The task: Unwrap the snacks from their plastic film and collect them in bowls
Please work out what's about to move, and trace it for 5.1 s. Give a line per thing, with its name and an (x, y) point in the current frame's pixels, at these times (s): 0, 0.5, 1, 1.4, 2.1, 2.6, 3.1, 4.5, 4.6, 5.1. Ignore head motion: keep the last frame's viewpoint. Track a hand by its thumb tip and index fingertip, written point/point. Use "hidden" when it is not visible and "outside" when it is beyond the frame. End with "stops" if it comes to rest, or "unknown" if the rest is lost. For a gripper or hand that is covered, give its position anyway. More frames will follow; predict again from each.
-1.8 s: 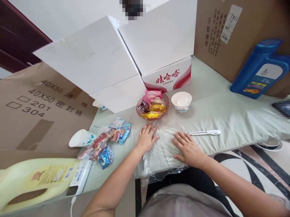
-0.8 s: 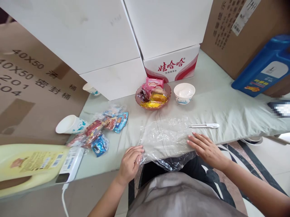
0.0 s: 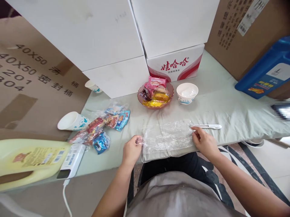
clear plastic film: (167, 136) (166, 139) (164, 137) (170, 136) (164, 136) (166, 138) (168, 130) (180, 145) (176, 137) (174, 133)
white utility knife: (207, 127) (207, 127) (207, 127) (213, 127) (216, 127) stops
left hand: (140, 139)/(142, 140) (144, 133)/(144, 133) (136, 127)/(137, 124) (167, 143)/(169, 132) (142, 145)/(140, 134) (143, 150)/(146, 149) (146, 143)/(147, 138) (179, 165)/(183, 153) (177, 163)/(181, 149) (174, 158)/(178, 144)
right hand: (193, 133)/(191, 128) (189, 129)/(186, 128) (188, 125)/(187, 123) (192, 122)/(192, 118) (185, 145)/(182, 130) (198, 144)/(195, 143) (192, 124)/(190, 124) (198, 167)/(189, 165) (193, 153)/(183, 148) (167, 123)/(165, 120)

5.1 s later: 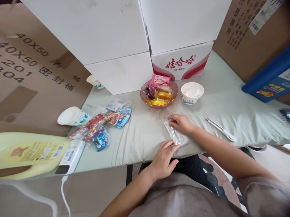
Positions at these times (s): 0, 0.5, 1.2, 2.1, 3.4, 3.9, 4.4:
clear plastic film: (177, 134) (176, 136) (178, 136) (173, 130) hidden (192, 95) (192, 95)
clear plastic film: (116, 104) (116, 104) (116, 104) (116, 104) (116, 104) (116, 104) (121, 98)
light blue cake snack packet: (116, 106) (116, 106) (116, 106) (116, 106) (116, 106) (116, 106) (122, 99)
left hand: (176, 160)/(181, 146) (172, 130)/(172, 131) (172, 133)/(176, 130) (168, 132)/(174, 123) (166, 126)/(168, 126) (143, 113)/(139, 102) (117, 98)/(116, 95)
right hand: (170, 123)/(167, 120) (170, 122)/(168, 120) (186, 159)/(178, 150) (175, 123)/(175, 124) (180, 93)/(186, 95) (196, 101)/(193, 99) (206, 130)/(204, 129)

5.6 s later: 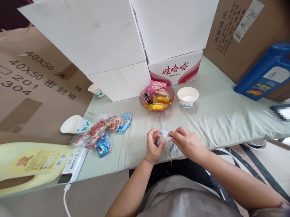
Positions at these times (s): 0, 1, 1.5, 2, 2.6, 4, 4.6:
clear plastic film: (165, 142) (162, 139) (171, 133) (170, 127) (176, 127) (168, 139) (168, 138)
light blue cake snack packet: (164, 140) (171, 137) (172, 133) (173, 133) (172, 135) (168, 87) (165, 89)
left hand: (164, 140)/(158, 131) (140, 135)/(142, 136) (158, 139)/(162, 134) (152, 146)/(157, 147) (169, 146)/(171, 141) (168, 90)/(170, 87) (142, 123)/(142, 120)
right hand: (173, 138)/(169, 133) (191, 135)/(184, 133) (178, 146)/(174, 144) (189, 145)/(186, 147) (190, 132)/(184, 131) (187, 136)/(184, 137) (186, 136)/(184, 136)

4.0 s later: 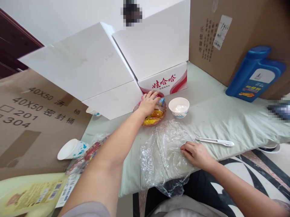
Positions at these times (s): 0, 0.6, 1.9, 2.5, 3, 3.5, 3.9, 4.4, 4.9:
clear plastic film: (164, 156) (164, 154) (163, 156) (158, 156) (161, 154) (165, 161) (166, 152) (165, 153) (171, 158)
left hand: (158, 104)/(161, 100) (137, 140)/(137, 136) (136, 161)/(137, 163) (135, 156)/(130, 151) (161, 167)/(155, 151) (143, 183)/(147, 184) (143, 157)/(142, 151) (167, 165)/(160, 149) (169, 166)/(165, 153)
right hand: (183, 150)/(181, 151) (182, 151)/(181, 150) (187, 143)/(185, 142) (174, 139)/(174, 131) (169, 160)/(166, 142) (198, 168)/(194, 169) (186, 141)/(186, 139) (170, 173)/(166, 149) (204, 168)/(196, 160)

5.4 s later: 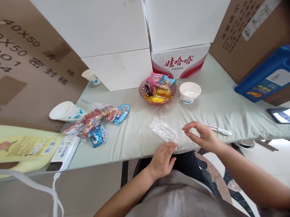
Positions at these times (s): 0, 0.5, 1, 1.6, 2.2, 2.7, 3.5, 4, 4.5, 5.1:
clear plastic film: (168, 133) (162, 131) (163, 133) (162, 131) (167, 139) (164, 131) (161, 130) (188, 90) (189, 92) (190, 95)
left hand: (173, 157)/(178, 146) (170, 152)/(172, 149) (159, 132)/(158, 131) (156, 132)/(161, 129) (163, 138)/(167, 131) (160, 134)/(164, 128) (154, 132)/(156, 130) (157, 132)/(159, 132) (158, 133)/(161, 133) (127, 114)/(125, 108)
right hand: (188, 132)/(185, 129) (158, 120)/(153, 118) (157, 119)/(154, 116) (168, 157)/(164, 139) (172, 148)/(166, 148) (166, 126)/(166, 125) (162, 147)/(157, 134) (188, 92)/(186, 93) (179, 82)/(181, 79) (202, 130)/(199, 123)

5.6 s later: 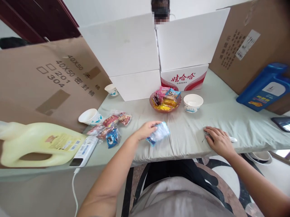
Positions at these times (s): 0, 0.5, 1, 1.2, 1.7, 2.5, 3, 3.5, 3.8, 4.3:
bright blue flat snack packet: (159, 133) (170, 140) (169, 142) (170, 141) (165, 141) (167, 143) (167, 143) (168, 144) (168, 145) (164, 143)
clear plastic film: (159, 133) (171, 141) (170, 142) (171, 141) (158, 142) (166, 144) (167, 156) (169, 155) (169, 156) (168, 153)
left hand: (157, 127)/(161, 123) (162, 141)/(163, 137) (164, 142)/(163, 135) (167, 143)/(167, 136) (139, 141)/(139, 141) (156, 152)/(160, 153) (150, 166)/(149, 168) (163, 155)/(166, 153) (162, 151)/(160, 139) (159, 149)/(162, 139)
right hand: (206, 135)/(204, 130) (204, 133)/(201, 131) (184, 139)/(181, 138) (193, 135)/(190, 134) (173, 147)/(171, 144) (190, 140)/(189, 133) (200, 162)/(191, 167) (186, 147)/(180, 145) (179, 137)/(174, 130) (173, 133)/(169, 129)

